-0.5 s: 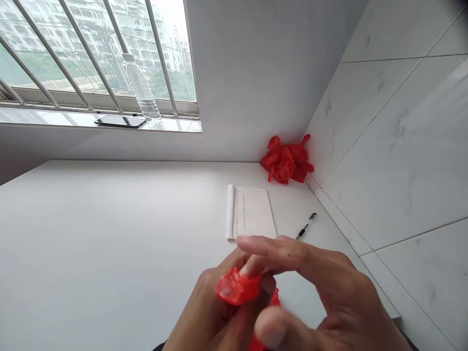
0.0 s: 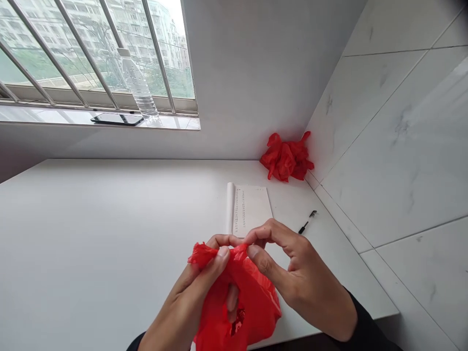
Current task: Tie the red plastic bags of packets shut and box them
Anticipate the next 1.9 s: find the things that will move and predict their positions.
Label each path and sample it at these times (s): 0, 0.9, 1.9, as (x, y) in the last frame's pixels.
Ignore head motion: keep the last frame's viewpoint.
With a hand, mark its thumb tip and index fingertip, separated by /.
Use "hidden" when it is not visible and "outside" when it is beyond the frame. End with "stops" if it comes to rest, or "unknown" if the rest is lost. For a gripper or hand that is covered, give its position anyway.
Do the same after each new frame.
left hand: (235, 250)/(240, 238) (206, 272)/(226, 258) (206, 310)/(214, 268)
right hand: (252, 252)/(244, 252) (233, 261)/(219, 252) (265, 243)/(268, 250)

